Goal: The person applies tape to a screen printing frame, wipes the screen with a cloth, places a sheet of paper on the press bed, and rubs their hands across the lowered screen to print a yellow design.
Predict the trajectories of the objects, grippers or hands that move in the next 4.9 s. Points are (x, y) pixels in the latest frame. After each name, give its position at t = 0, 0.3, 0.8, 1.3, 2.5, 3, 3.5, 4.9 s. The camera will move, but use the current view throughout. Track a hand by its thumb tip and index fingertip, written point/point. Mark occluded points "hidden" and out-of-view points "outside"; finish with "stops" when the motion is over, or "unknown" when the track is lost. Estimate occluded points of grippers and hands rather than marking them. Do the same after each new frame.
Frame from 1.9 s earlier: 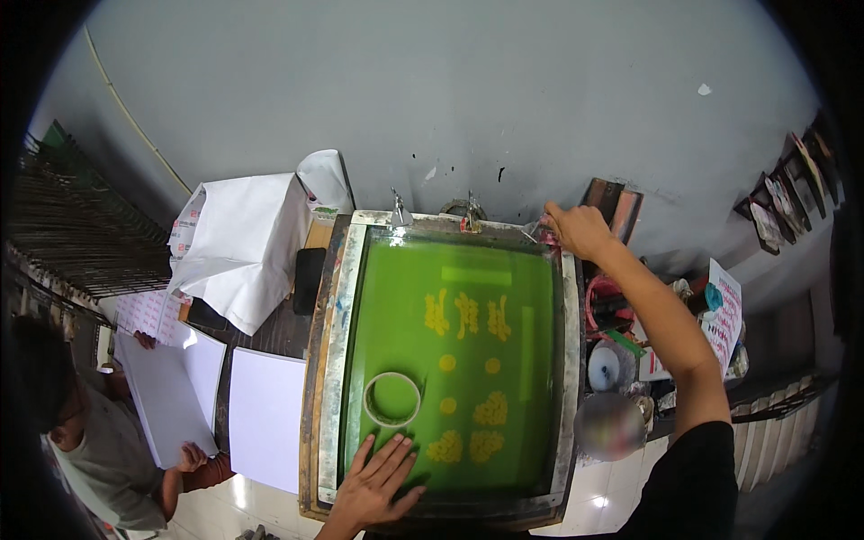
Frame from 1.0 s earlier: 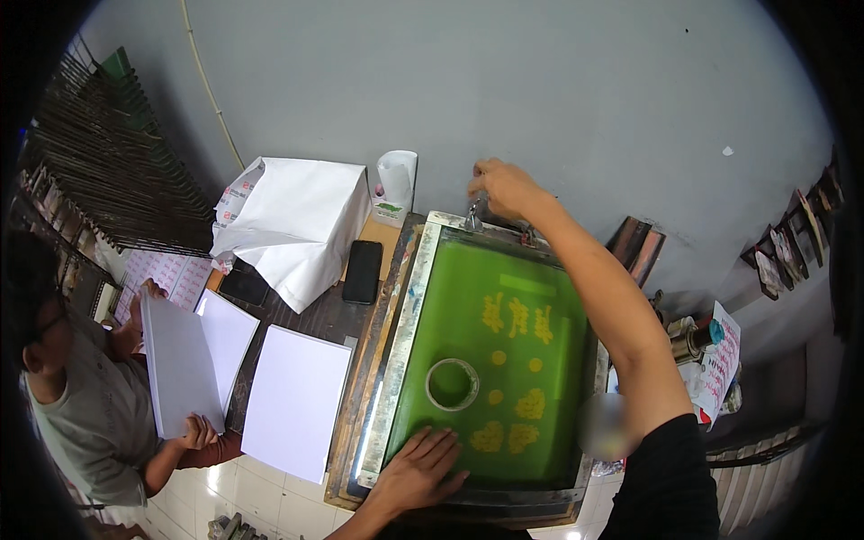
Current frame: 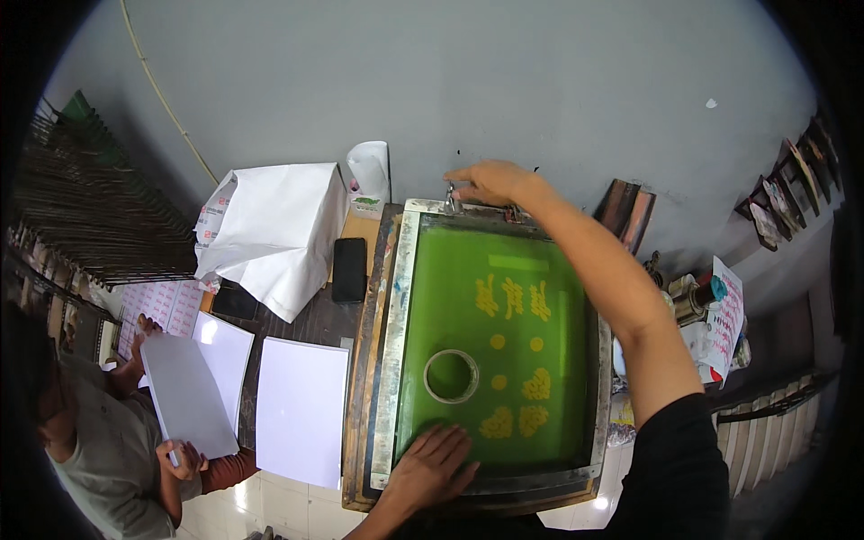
right hand: (451, 192)/(452, 181) (453, 198)/(450, 184) (437, 185)/(452, 189) (441, 193)/(445, 192) (507, 176)/(523, 186) (509, 184)/(523, 186) (512, 179)/(526, 181) (506, 186)/(525, 195)

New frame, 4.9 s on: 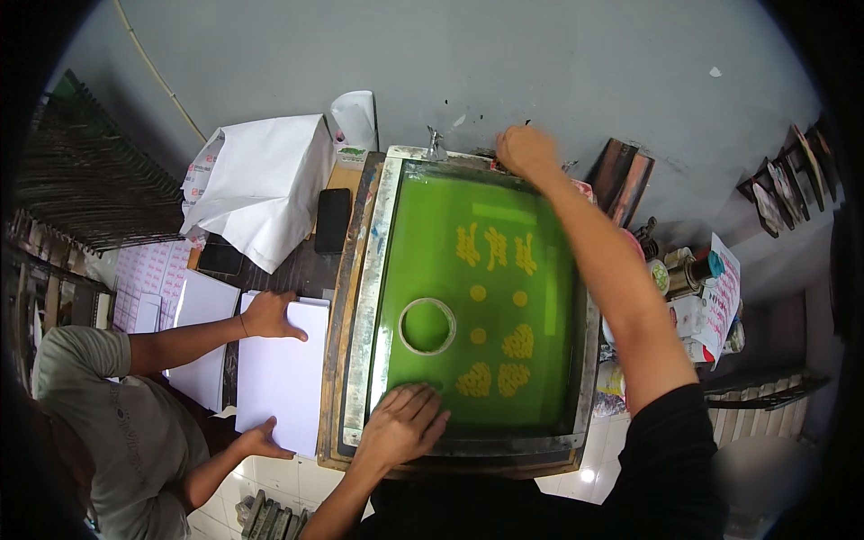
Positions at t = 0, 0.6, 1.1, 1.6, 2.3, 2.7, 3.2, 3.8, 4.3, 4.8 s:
left hand: (444, 414)/(438, 400) (442, 415)/(437, 400) (445, 417)/(440, 401) (444, 419)/(432, 393) (429, 415)/(424, 397) (401, 395)/(371, 354) (399, 386)/(373, 345) (412, 384)/(387, 342) (416, 386)/(393, 343) (409, 384)/(387, 348)
right hand: (494, 136)/(514, 147) (493, 140)/(511, 149) (495, 135)/(507, 150) (508, 152)/(499, 141) (495, 147)/(508, 148) (498, 150)/(512, 149) (493, 147)/(507, 144) (428, 135)/(438, 139) (470, 127)/(493, 131) (499, 147)/(510, 147)

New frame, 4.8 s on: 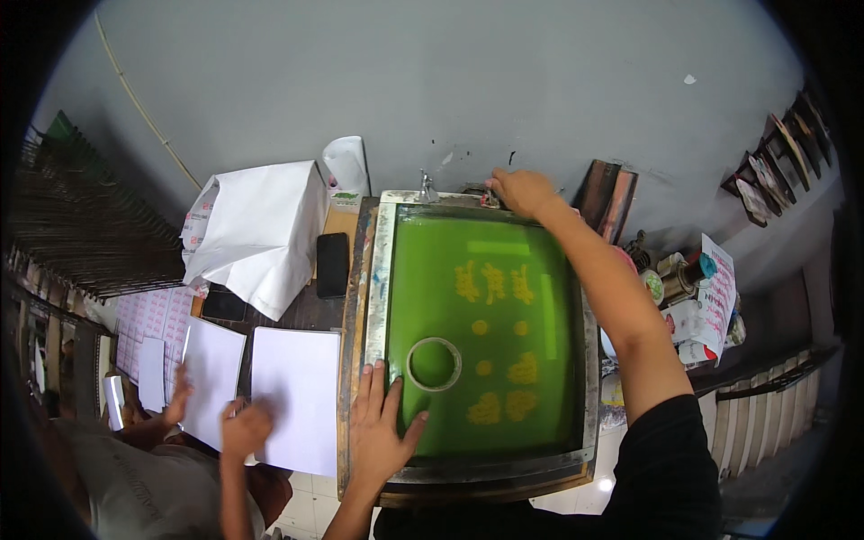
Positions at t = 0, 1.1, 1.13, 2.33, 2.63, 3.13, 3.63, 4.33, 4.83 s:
left hand: (422, 417)/(399, 384) (414, 413)/(393, 386) (415, 414)/(393, 387) (422, 416)/(404, 387) (426, 419)/(410, 392) (431, 425)/(416, 394) (419, 418)/(401, 385) (416, 414)/(394, 376) (418, 415)/(394, 378)
right hand: (491, 182)/(501, 180) (551, 194)/(561, 192) (551, 194)/(561, 193) (447, 171)/(463, 171) (428, 180)/(431, 180) (434, 169)/(445, 173) (489, 181)/(502, 183) (548, 188)/(557, 187) (549, 193)/(558, 194)

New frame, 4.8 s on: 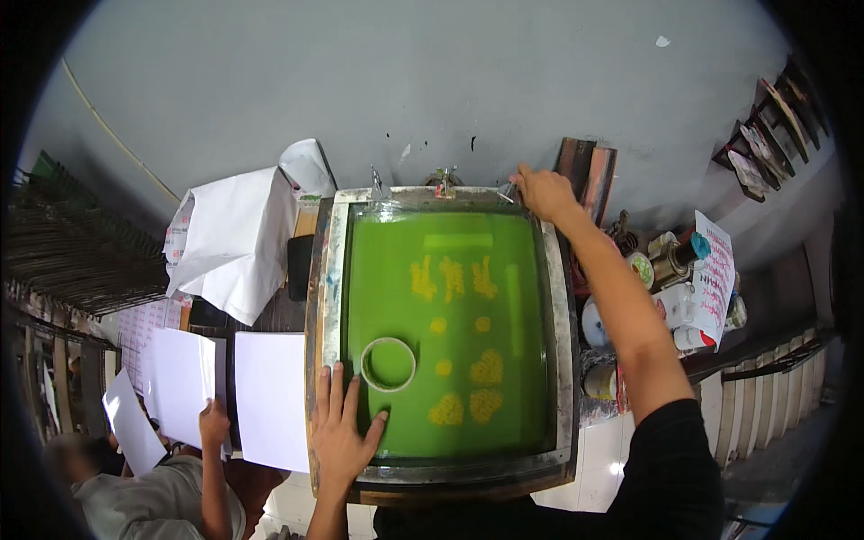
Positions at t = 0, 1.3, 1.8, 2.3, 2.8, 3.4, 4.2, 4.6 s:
roll of clear tape: (387, 364) (387, 364) (387, 364) (395, 363) (660, 274) (645, 265) (650, 271) (650, 271)
metal clamp screw: (377, 178) (392, 180) (394, 180) (369, 180) stops
left hand: (381, 417)/(355, 380) (387, 421)/(370, 387) (396, 425)/(381, 395) (367, 415)/(366, 393) (434, 487)/(432, 457) (474, 479)/(475, 453) (499, 475)/(505, 449) (508, 471)/(506, 447)
right hand: (512, 179)/(525, 179) (381, 174)/(393, 175) (387, 175)/(398, 179) (402, 403)/(407, 387) (643, 299)/(645, 288) (641, 276)/(644, 264) (603, 377)/(616, 372) (628, 345)/(638, 335)

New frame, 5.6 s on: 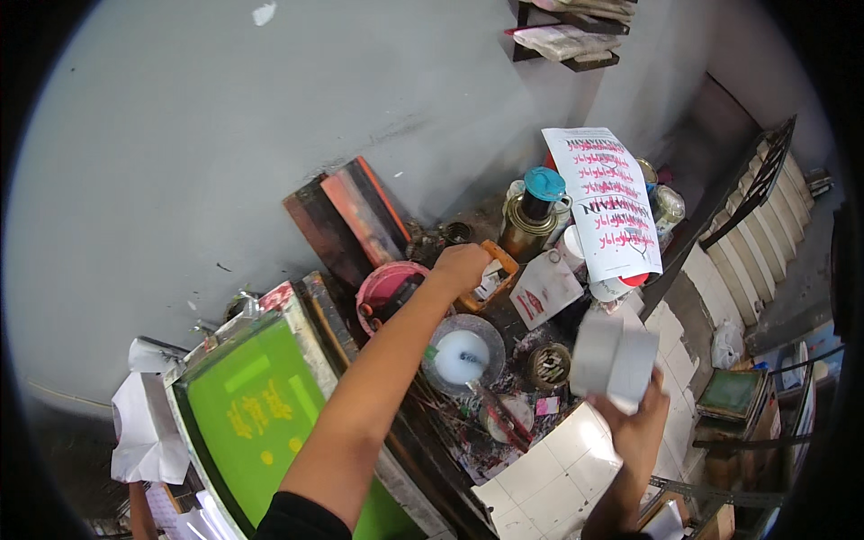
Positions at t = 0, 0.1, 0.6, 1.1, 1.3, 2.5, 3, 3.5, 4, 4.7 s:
roll of clear tape: (633, 366) (630, 406) (617, 444) (603, 440) (604, 442) (486, 254) (485, 248) (484, 260) stops
roll of whitish tape: (595, 355) (599, 399) (587, 440) (571, 437) (573, 439) (474, 274) (474, 272) (478, 281) stops
small white paper piece: hidden hidden (482, 287) (484, 293) (482, 294) (301, 376) (326, 476) (428, 494) (543, 344) (511, 384)
left hand: (475, 273)/(483, 266) (481, 279)/(487, 274) (468, 278)/(484, 268) (473, 289)/(487, 286) (470, 289)/(479, 288) (302, 379)/(298, 367) (320, 475)/(317, 465) (431, 504)/(427, 489) (421, 523)/(416, 492) outside/(321, 536)
right hand: (592, 399)/(621, 370) (592, 435)/(617, 410) (586, 466)/(609, 447) (567, 466)/(585, 448) (569, 467)/(587, 450) (484, 285)/(483, 274) (481, 282)/(485, 264) (439, 512)/(435, 483) (550, 345)/(553, 335) (535, 337)/(534, 327)

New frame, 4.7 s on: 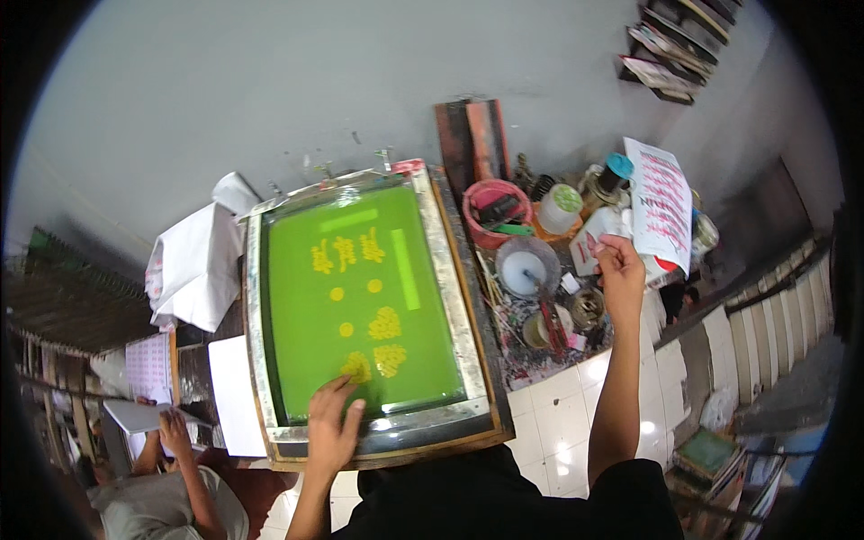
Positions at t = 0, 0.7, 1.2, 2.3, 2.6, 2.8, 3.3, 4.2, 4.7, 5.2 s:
metal clamp screw: (275, 189) (275, 189) (275, 189) (298, 188) (294, 188) (295, 189) (276, 188) stops
left hand: (360, 404)/(353, 389) (364, 398)/(340, 375) (332, 403)/(325, 382) (305, 412)/(298, 390) (301, 416)/(295, 395) (302, 419)/(294, 398) (289, 401)/(291, 391) (378, 433)/(353, 393) (377, 439)/(353, 401) (380, 437)/(357, 402)
right hand: (597, 248)/(596, 244) (389, 154)/(405, 150) (365, 166)/(377, 151) (289, 187)/(300, 184) (293, 185)/(302, 183) (292, 184)/(304, 185) (356, 232)/(378, 255) (558, 322)/(566, 321) (548, 320)/(562, 312) (552, 323)/(567, 311)

